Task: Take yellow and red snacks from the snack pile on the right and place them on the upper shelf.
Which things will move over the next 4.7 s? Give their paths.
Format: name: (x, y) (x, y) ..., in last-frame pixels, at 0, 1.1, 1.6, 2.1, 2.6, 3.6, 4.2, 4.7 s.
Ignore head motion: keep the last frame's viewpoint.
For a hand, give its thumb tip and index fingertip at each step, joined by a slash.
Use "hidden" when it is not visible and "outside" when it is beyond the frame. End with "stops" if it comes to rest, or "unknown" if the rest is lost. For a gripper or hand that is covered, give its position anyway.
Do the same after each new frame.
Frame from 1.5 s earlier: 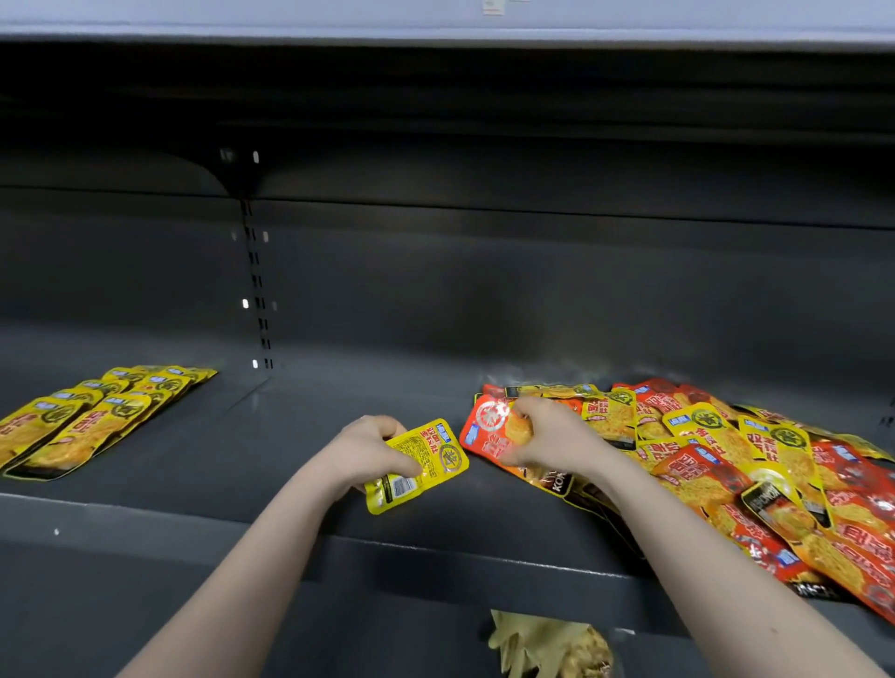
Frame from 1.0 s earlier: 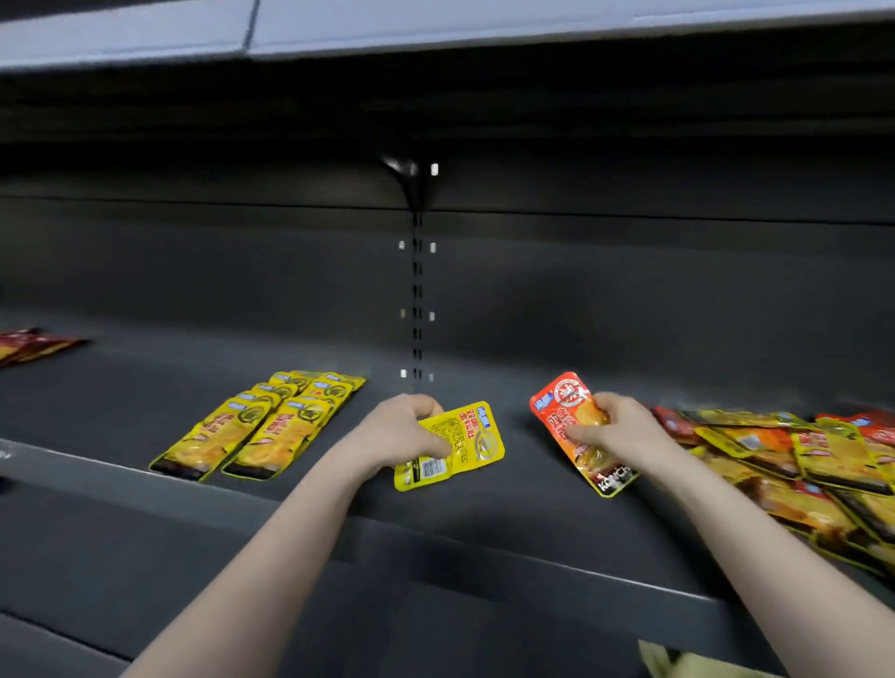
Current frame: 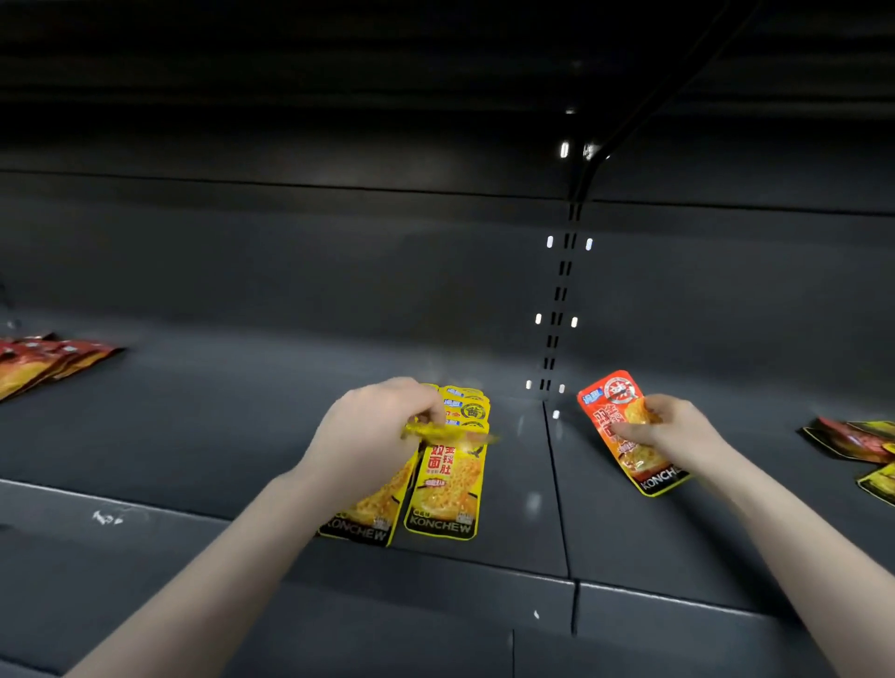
yellow snack packet: (447, 435) (439, 435) (444, 494) (441, 493) (445, 491) (447, 475) (445, 489) (455, 480)
red snack packet: (633, 433) (635, 435) (633, 437) (633, 439) (632, 439) (627, 439) (616, 439) (473, 368)
left hand: (408, 429)/(439, 421) (420, 421)/(425, 432) (397, 500)/(437, 498) (378, 504)/(442, 494) (461, 519)/(479, 462) (467, 516)/(480, 450) (488, 514)/(474, 456) (227, 411)/(233, 367)
right hand: (610, 426)/(620, 419) (611, 432)/(617, 425) (608, 432)/(614, 419) (611, 435)/(615, 425) (609, 435)/(615, 421) (604, 433)/(613, 418) (594, 430)/(601, 418) (447, 360)/(457, 352)

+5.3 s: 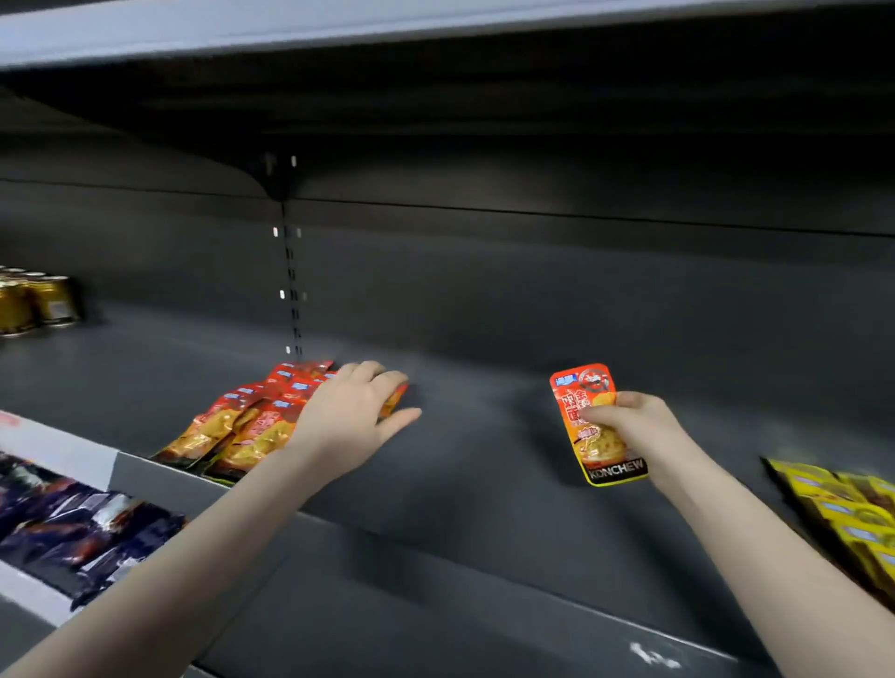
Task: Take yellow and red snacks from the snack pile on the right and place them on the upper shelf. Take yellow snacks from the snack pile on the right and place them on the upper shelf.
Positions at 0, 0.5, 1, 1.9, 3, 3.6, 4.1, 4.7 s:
red snack packet: (597, 425) (409, 418) (332, 435) (338, 442) hidden hidden hidden hidden
left hand: (422, 403)/(402, 373) (295, 369)/(298, 349) (261, 379)/(284, 362) (258, 385)/(266, 364) (782, 530)/(735, 463) outside outside outside
right hand: (573, 412)/(576, 405) (393, 408)/(399, 406) (325, 426)/(341, 430) (325, 431)/(358, 429) outside outside outside outside

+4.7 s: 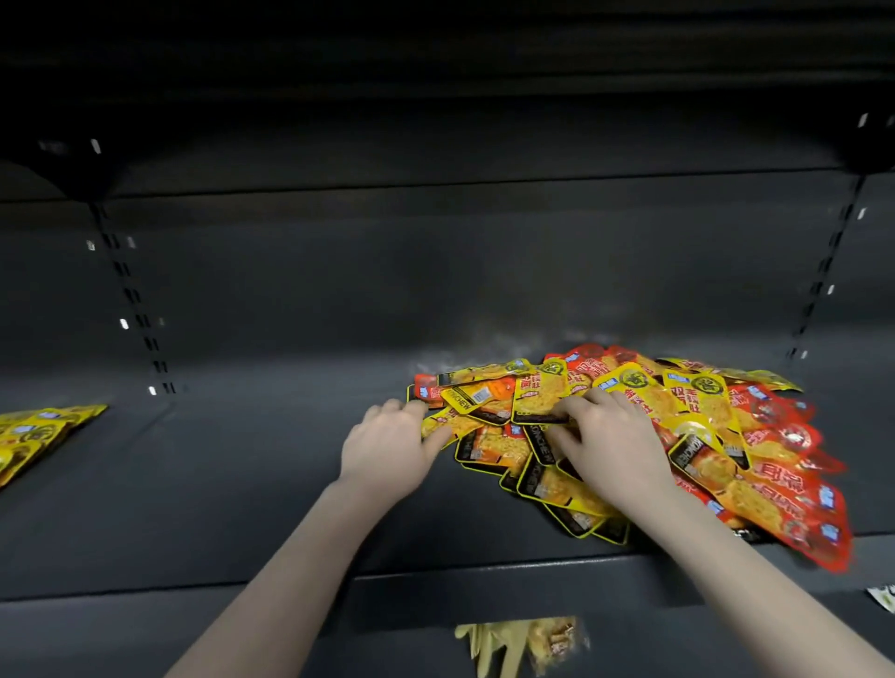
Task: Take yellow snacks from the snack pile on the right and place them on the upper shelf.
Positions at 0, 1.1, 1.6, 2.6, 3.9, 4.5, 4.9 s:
yellow snack packet: (447, 425) (461, 443) (378, 490) (368, 473) (353, 464) (297, 456) (244, 463)
red snack packet: (495, 450) (495, 450) (495, 450) (464, 468) (454, 468) (405, 444) (357, 448)
left hand: (451, 421)/(425, 406) (458, 460)/(430, 453) (401, 474)/(356, 470) (389, 468)/(357, 449) (370, 455)/(349, 447) (306, 444)/(295, 443) (252, 449)/(244, 447)
right hand: (549, 418)/(555, 405) (525, 413)/(539, 396) (500, 414)/(515, 402) (442, 469)/(445, 438) (435, 452)/(493, 425) (409, 459)/(412, 430) (382, 438)/(350, 435)

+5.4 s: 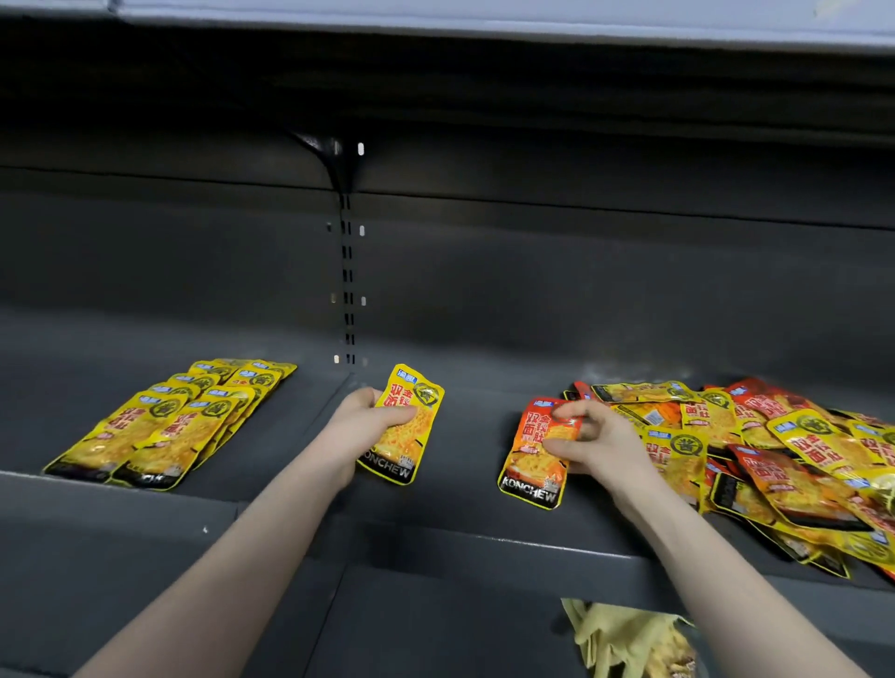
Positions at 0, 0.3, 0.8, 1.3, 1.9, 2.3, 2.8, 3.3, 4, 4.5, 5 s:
yellow snack packet: (401, 424) (325, 413) (108, 352) (163, 383) (316, 391) (325, 401) (317, 388) (317, 383) (307, 387) stops
red snack packet: (540, 452) (489, 450) (327, 412) (332, 408) (395, 394) (381, 396) (383, 397) (381, 397) (320, 371) outside outside
left hand: (414, 410)/(401, 408) (337, 397)/(325, 394) (134, 337)/(119, 334) (180, 367)/(175, 347) (319, 380)/(308, 365) (319, 381)/(310, 363) (328, 388)/(316, 372) (327, 379)/(314, 369) (269, 338)/(256, 326) outside outside
right hand: (540, 449)/(549, 415) (487, 446)/(508, 405) (343, 406)/(358, 380) (351, 403)/(368, 377) (410, 391)/(424, 365) (395, 395)/(407, 372) (395, 394)/(409, 370) (396, 393)/(408, 370) (341, 368)/(345, 355) (33, 341)/(47, 328) outside

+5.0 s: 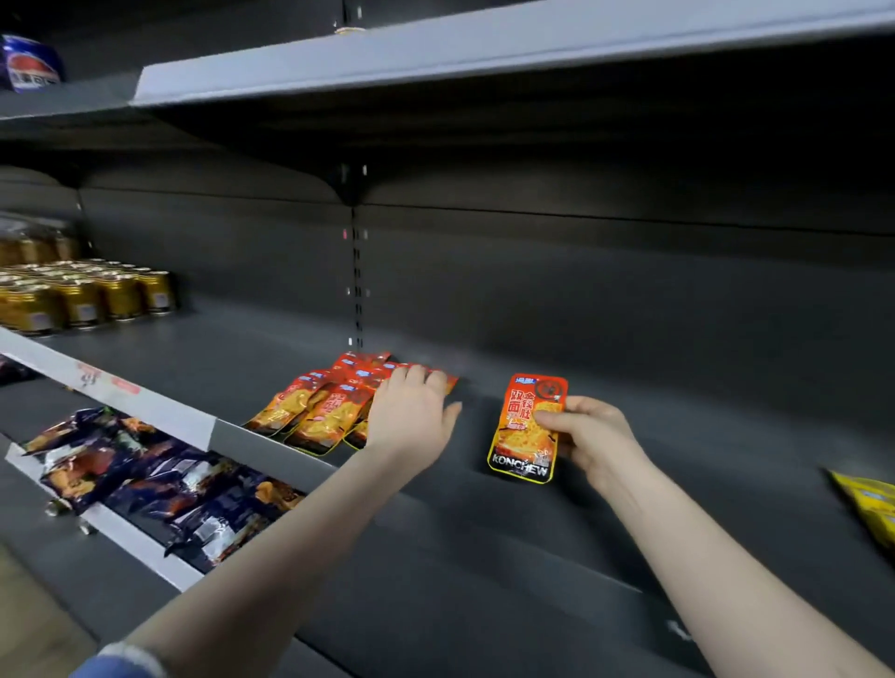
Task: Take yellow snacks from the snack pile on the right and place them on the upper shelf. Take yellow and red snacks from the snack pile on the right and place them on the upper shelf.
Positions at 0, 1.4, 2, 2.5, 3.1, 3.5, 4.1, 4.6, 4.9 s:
red snack packet: (527, 428) (346, 421) (348, 423) (334, 416) (352, 427) (366, 435) hidden hidden hidden
left hand: (455, 388)/(437, 366) (355, 344)/(360, 329) (366, 359)/(373, 343) (366, 360)/(374, 342) (426, 392)/(435, 370) (720, 471)/(699, 433) outside outside unknown
right hand: (528, 417)/(531, 405) (384, 428)/(401, 414) (389, 426)/(401, 421) (370, 425)/(395, 420) (496, 452)/(517, 441) (873, 560)/(882, 538) outside unknown

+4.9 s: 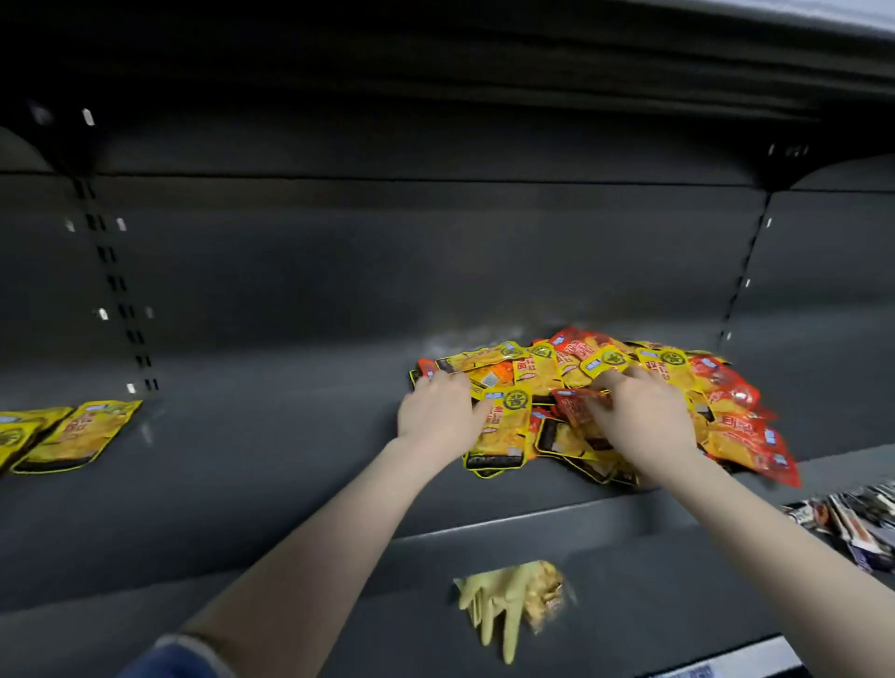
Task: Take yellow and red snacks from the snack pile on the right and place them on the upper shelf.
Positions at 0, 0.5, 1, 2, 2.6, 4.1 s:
yellow snack packet: (499, 429) (510, 422) (425, 417) (382, 447) (350, 415) outside
red snack packet: hidden hidden (500, 443) (476, 414) (474, 392) (175, 424)
left hand: (492, 397)/(461, 388) (531, 427)/(484, 393) (437, 389)/(410, 369) (384, 456)/(388, 433) (345, 397)/(341, 389) outside
right hand: (588, 391)/(597, 383) (590, 399)/(598, 387) (536, 406)/(539, 388) (479, 432)/(486, 389) (471, 406)/(480, 395) (166, 439)/(187, 428)

